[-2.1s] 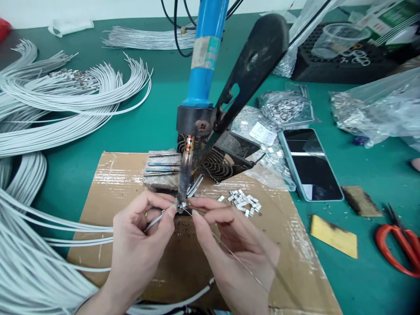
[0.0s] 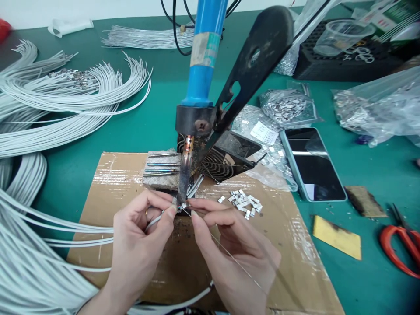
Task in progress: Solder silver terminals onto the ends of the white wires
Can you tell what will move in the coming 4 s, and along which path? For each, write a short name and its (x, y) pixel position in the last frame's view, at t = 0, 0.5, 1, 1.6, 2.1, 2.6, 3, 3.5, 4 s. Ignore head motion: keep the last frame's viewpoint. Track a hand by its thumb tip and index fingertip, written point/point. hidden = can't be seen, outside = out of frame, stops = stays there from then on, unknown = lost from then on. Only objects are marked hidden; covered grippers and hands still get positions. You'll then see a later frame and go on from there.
thin solder wire: (225, 251) (226, 251) (226, 252) (225, 251) (224, 252) (224, 253) (223, 251) (223, 251) (239, 256)
right hand: (193, 216)/(198, 234) (193, 213)/(197, 232) (193, 214)/(197, 231) (194, 214)/(194, 229) (192, 212)/(192, 226) (192, 214)/(192, 229) (193, 212)/(191, 226) (193, 212)/(192, 225) (210, 208)/(206, 210)

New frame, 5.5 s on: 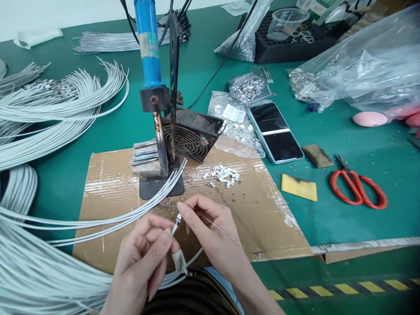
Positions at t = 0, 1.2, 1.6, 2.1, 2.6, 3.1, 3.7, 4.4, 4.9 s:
thin solder wire: (220, 229) (249, 219) (243, 230) (215, 241) (216, 240) (228, 249) (222, 244) (207, 242) (221, 250)
white wire: hidden (174, 294) (162, 233) (163, 240) (167, 248) (155, 252) (151, 251) (154, 250) (146, 244)
small silver terminal: hidden hidden (201, 204) (171, 235) (179, 248) (181, 244) (176, 238) (177, 231) (172, 229)
left hand: (173, 227)/(172, 229) (195, 275)/(188, 294) (168, 223)/(170, 230) (169, 231)/(168, 246) (175, 238)/(166, 259) (173, 238)/(174, 256) (172, 227)/(168, 237) (181, 228)/(170, 240) (171, 223)/(162, 231)
right hand: (177, 203)/(186, 225) (208, 185)/(209, 189) (200, 204)/(200, 205) (169, 231)/(162, 235) (166, 252)/(171, 250) (176, 237)/(172, 246) (173, 234)/(168, 233) (180, 233)/(173, 244) (176, 232)/(166, 231)

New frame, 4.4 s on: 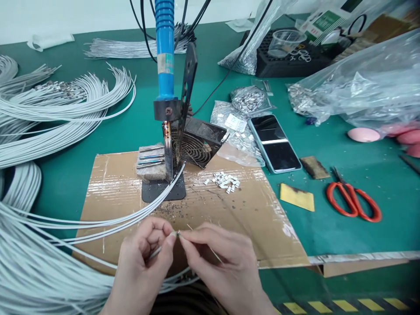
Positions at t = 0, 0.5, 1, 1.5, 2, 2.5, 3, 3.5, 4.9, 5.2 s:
thin solder wire: (209, 247) (223, 255) (225, 263) (226, 255) (225, 244) (226, 241) (224, 240) (207, 214) (209, 226) (209, 226)
white wire: (156, 252) (149, 246) (148, 247) (148, 248) (149, 247) (151, 241) (150, 237) (153, 230) (151, 214) (150, 213)
small silver terminal: (178, 234) (175, 232) (176, 236) (178, 235) (177, 230) (177, 228) (176, 225) (178, 217) (173, 198) (173, 197)
left hand: (184, 231)/(172, 243) (174, 226)/(164, 234) (177, 224)/(165, 238) (177, 229)/(166, 239) (178, 234)/(169, 240) (177, 231)/(169, 238) (178, 228)/(170, 235) (174, 221)/(167, 225) (170, 205)/(166, 209) (170, 202)/(167, 210)
right hand: (182, 236)/(174, 247) (178, 235)/(170, 233) (179, 236)/(171, 232) (181, 232)/(175, 232) (180, 225)/(176, 229) (181, 223)/(175, 221) (181, 222)/(175, 222) (204, 208)/(196, 199) (188, 205)/(189, 217) (187, 203)/(189, 216)

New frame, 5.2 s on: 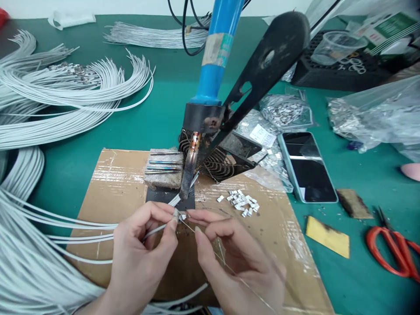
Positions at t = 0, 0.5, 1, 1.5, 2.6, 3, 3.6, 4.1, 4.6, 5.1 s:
thin solder wire: (226, 266) (227, 253) (229, 245) stops
white wire: (154, 231) (155, 223) (155, 215) stops
small silver terminal: (183, 216) (182, 209) (183, 202) stops
left hand: (178, 221)/(174, 230) (178, 212)/(175, 219) (177, 203)/(174, 207) (177, 204)/(174, 209) (176, 201)/(174, 208) (177, 203)/(175, 209) (177, 203)/(176, 210) (175, 202)/(174, 209) (176, 202)/(175, 210) (178, 204)/(176, 210)
right hand: (199, 227)/(201, 246) (198, 218)/(202, 236) (198, 210)/(203, 227) (199, 210)/(203, 228) (196, 211)/(200, 227) (197, 210)/(201, 226) (196, 211)/(199, 227) stops

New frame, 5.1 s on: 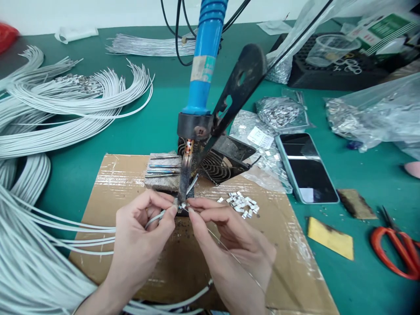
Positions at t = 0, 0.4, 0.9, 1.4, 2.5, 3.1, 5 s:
thin solder wire: (224, 247) (224, 247) (224, 247) (223, 246) (222, 252) (235, 273) (271, 257)
white wire: (154, 220) (154, 219) (154, 219) (155, 219) (153, 220) (157, 245) (149, 272)
small silver terminal: (182, 207) (182, 206) (183, 205) (183, 206) (181, 206) (184, 223) (190, 224)
left hand: (177, 206)/(175, 212) (178, 206)/(176, 212) (176, 205)/(175, 210) (177, 206)/(176, 212) (175, 206)/(175, 212) (179, 227)/(176, 235) outside
right hand: (193, 212)/(195, 227) (193, 212)/(194, 226) (193, 212)/(194, 225) (193, 212)/(193, 225) (190, 213)/(190, 225) (203, 216)/(196, 232) (221, 201)/(222, 203)

